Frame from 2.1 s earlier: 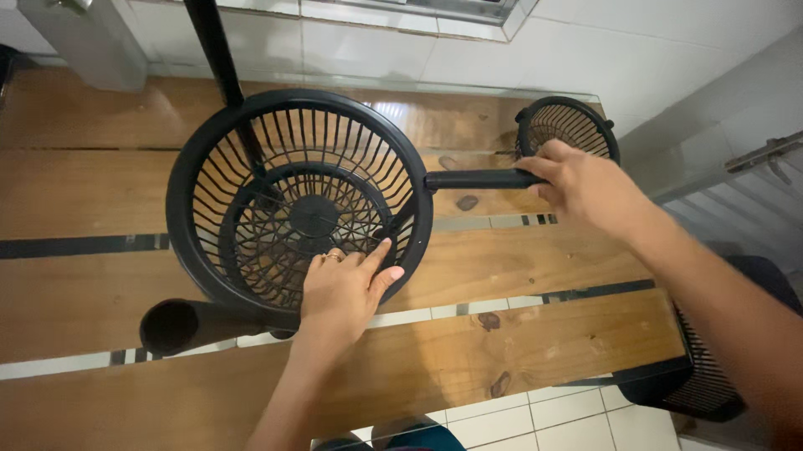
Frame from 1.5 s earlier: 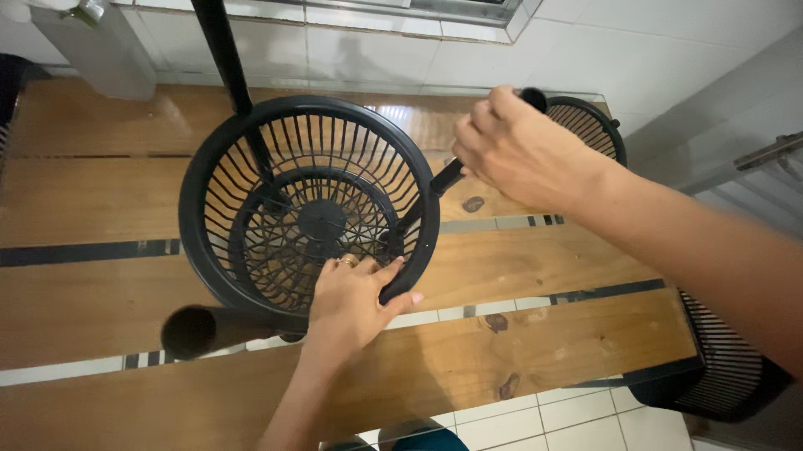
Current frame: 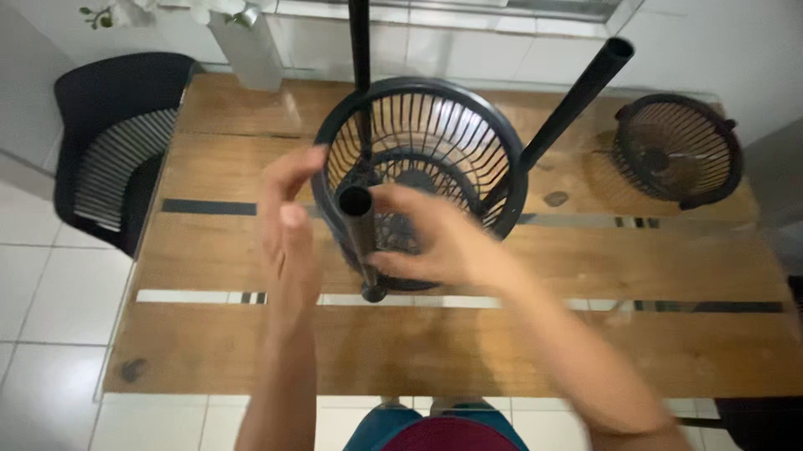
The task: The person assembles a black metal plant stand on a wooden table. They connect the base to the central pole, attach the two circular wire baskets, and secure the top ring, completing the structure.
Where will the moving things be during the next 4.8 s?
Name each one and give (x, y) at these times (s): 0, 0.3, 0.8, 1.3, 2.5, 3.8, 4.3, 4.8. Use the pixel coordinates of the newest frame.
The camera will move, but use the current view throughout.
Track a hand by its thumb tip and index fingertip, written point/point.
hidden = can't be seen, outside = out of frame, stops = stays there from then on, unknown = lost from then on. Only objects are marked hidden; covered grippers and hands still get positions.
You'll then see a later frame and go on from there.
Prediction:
black plastic tube: (576, 105) (576, 105) (576, 105) (576, 105) (546, 246) (505, 236) (460, 242) (342, 207)
black wheeled tiered basket stand: (418, 182) (413, 196) (428, 198) (422, 177) (453, 190) (447, 178) (422, 186) (422, 185)
left hand: (287, 216)/(314, 171) (381, 193)/(394, 234) (442, 261)/(418, 265) (334, 227)/(354, 211) (279, 20)/(321, 55) (560, 239)/(521, 239) (486, 210)/(465, 228) (355, 172)/(348, 183)
right hand: (380, 263)/(368, 202) (342, 256)/(358, 226) (374, 284)/(389, 255) (477, 199)/(483, 201) (496, 265)/(515, 246) (473, 245)/(472, 241) (468, 270)/(462, 233) (383, 271)/(391, 233)

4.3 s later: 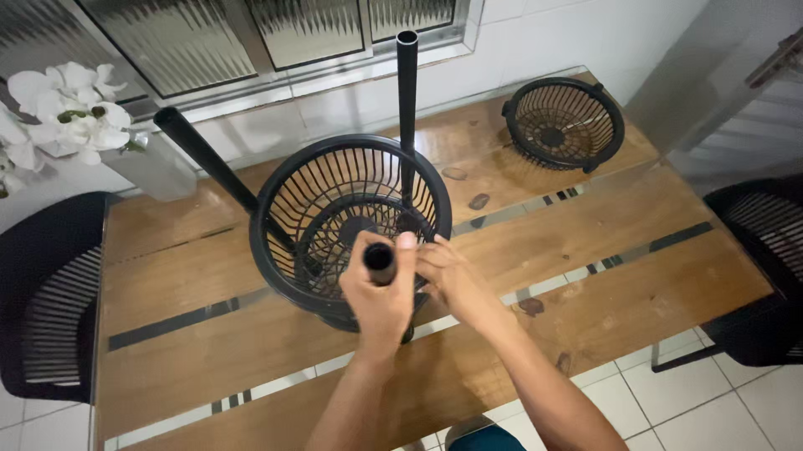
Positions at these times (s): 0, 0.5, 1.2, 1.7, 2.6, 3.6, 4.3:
black plastic tube: (384, 278) (271, 283) (234, 254) stops
left hand: (405, 237)/(394, 260) (277, 245)/(274, 257) (182, 264)/(162, 256) (485, 167)/(467, 185) (511, 202)/(455, 147) (546, 141)/(514, 143) (516, 138)/(497, 145)
right hand: (425, 292)/(405, 260) (345, 323)/(340, 285) (469, 223)/(492, 202) (423, 222)/(431, 203) (437, 220)/(443, 190) (617, 131)/(632, 110) (610, 115)/(609, 111)

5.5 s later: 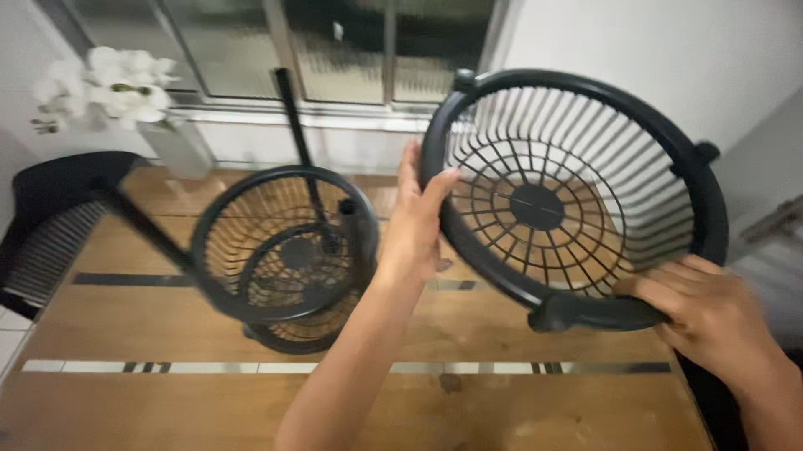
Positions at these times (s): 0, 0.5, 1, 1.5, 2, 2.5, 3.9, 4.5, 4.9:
black plastic tube: (144, 228) (144, 228) (204, 245) (163, 265) (151, 274) (204, 264) (120, 278) (124, 274) (156, 271)
black wheeled tiered basket stand: (289, 251) (289, 251) (336, 259) (331, 262) (331, 273) (354, 269) (347, 275) (347, 276) (347, 269)
round black basket with knobs: (562, 200) (440, 121) (347, 132) (363, 148) (357, 155) (367, 154) (351, 167) (349, 171) (342, 171)
left hand: (446, 185)/(414, 160) (132, 225)/(55, 204) (208, 238)/(214, 228) (183, 267)/(157, 226) (202, 250)/(176, 199) (234, 288)/(215, 248) (217, 252)/(186, 201) (226, 238)/(200, 205) (232, 238)/(197, 198)
right hand: (632, 312)/(622, 284) (468, 229)/(451, 210) (335, 235)/(318, 208) (313, 243)/(307, 215) (297, 251)/(310, 231) (302, 241)/(327, 222) (336, 266)/(317, 236) (310, 278)/(302, 231) (406, 263)/(484, 212)

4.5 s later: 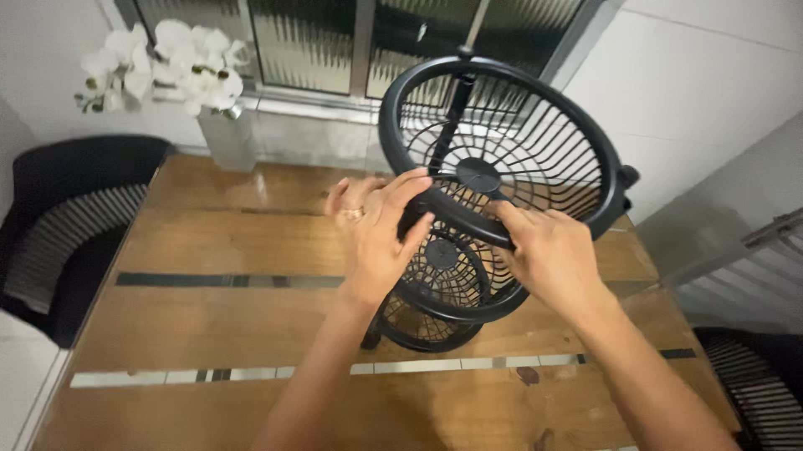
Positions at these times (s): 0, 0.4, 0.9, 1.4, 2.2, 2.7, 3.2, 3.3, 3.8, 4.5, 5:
black plastic tube: (404, 238) (401, 238) (381, 215) (363, 180) (505, 185) stops
black wheeled tiered basket stand: (444, 254) (471, 250) (472, 250) (463, 245) (521, 280) (533, 283) (548, 282) (546, 281) (539, 274) (540, 269) (534, 272)
round black basket with knobs: (494, 154) (490, 154) (482, 149) (460, 143) (518, 165) (527, 167) (542, 166) (542, 166) (538, 169) (537, 165) (543, 172)
left hand: (431, 211)/(424, 178) (411, 212)/(398, 172) (361, 174)/(361, 126) (345, 118)/(344, 63) (512, 257)/(512, 235) (518, 243)/(541, 218) (513, 233)/(547, 207) (514, 235)/(548, 209) (511, 236)/(542, 213) (501, 238)/(534, 222) (572, 262)/(582, 241)
right hand: (492, 249)/(494, 206) (562, 238)/(642, 194) (554, 256)/(572, 236) (494, 276)/(520, 257) (574, 301)/(584, 259) (569, 303)/(581, 257) (545, 312)/(554, 270) (542, 311)/(550, 269) (517, 282)/(537, 262) (517, 283)/(535, 262) (506, 287)/(520, 264)

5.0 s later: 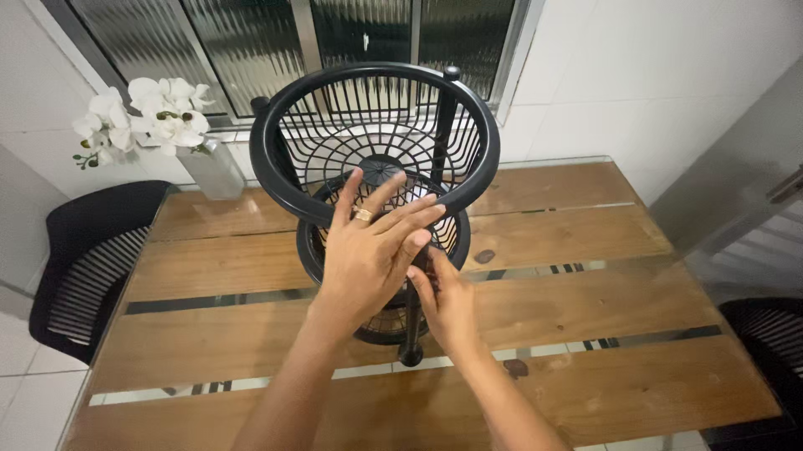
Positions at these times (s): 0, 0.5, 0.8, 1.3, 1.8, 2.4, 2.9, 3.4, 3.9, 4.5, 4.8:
black wheeled tiered basket stand: (383, 244) (385, 244) (391, 243) (405, 243) (392, 238) (386, 252) (391, 251) (393, 251) (379, 247) (369, 249) (371, 248)
round black basket with knobs: (376, 150) (378, 146) (389, 148) (405, 149) (383, 148) (375, 161) (380, 160) (384, 160) (372, 144) stops
left hand: (422, 230)/(436, 209) (398, 226)/(431, 219) (375, 219)/(412, 223) (289, 176)/(327, 208) (233, 136)/(248, 180) (364, 257)/(357, 243) (477, 285)/(477, 240) (441, 279)/(445, 247) (431, 183)/(456, 167) (441, 189)/(455, 182) (438, 193)/(453, 180)
right hand: (410, 268)/(424, 244) (405, 283)/(412, 258) (390, 288)/(400, 267) (353, 306)/(361, 268) (476, 217)/(495, 192) (442, 270)/(459, 256) (445, 280)/(458, 256) (441, 286)/(472, 245) (424, 246)/(442, 200) (433, 216)/(452, 203) (432, 216)/(451, 201)

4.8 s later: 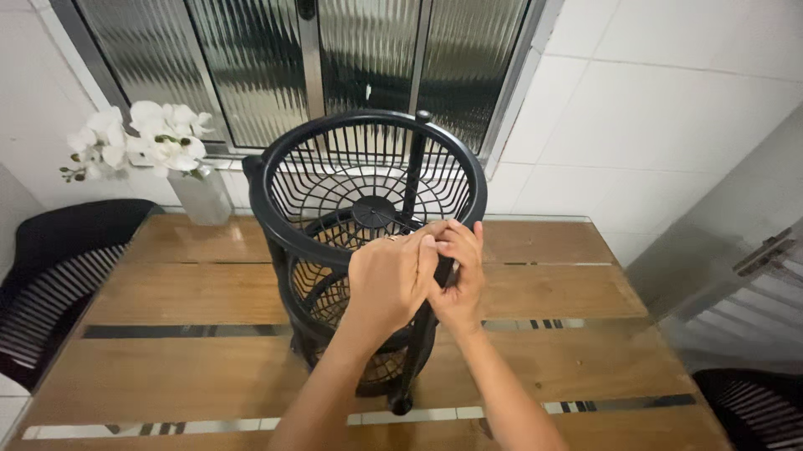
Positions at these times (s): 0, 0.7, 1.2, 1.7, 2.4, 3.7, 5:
black wheeled tiered basket stand: (365, 287) (386, 283) (392, 265) (386, 268) (379, 268) (389, 266) (402, 251)
round black basket with knobs: (369, 195) (398, 187) (413, 182) (415, 188) (399, 184) (404, 181) (421, 169)
left hand: (430, 240)/(443, 229) (433, 258)/(423, 235) (327, 205)/(362, 189) (334, 224)/(371, 217) (371, 261)/(385, 233) (455, 254)/(466, 217) (411, 255)/(396, 197)
right hand: (422, 259)/(440, 247) (497, 216)/(514, 183) (396, 285)/(409, 248) (358, 256)/(369, 229) (382, 278)/(394, 250) (515, 203)/(527, 168) (441, 232)/(438, 204)

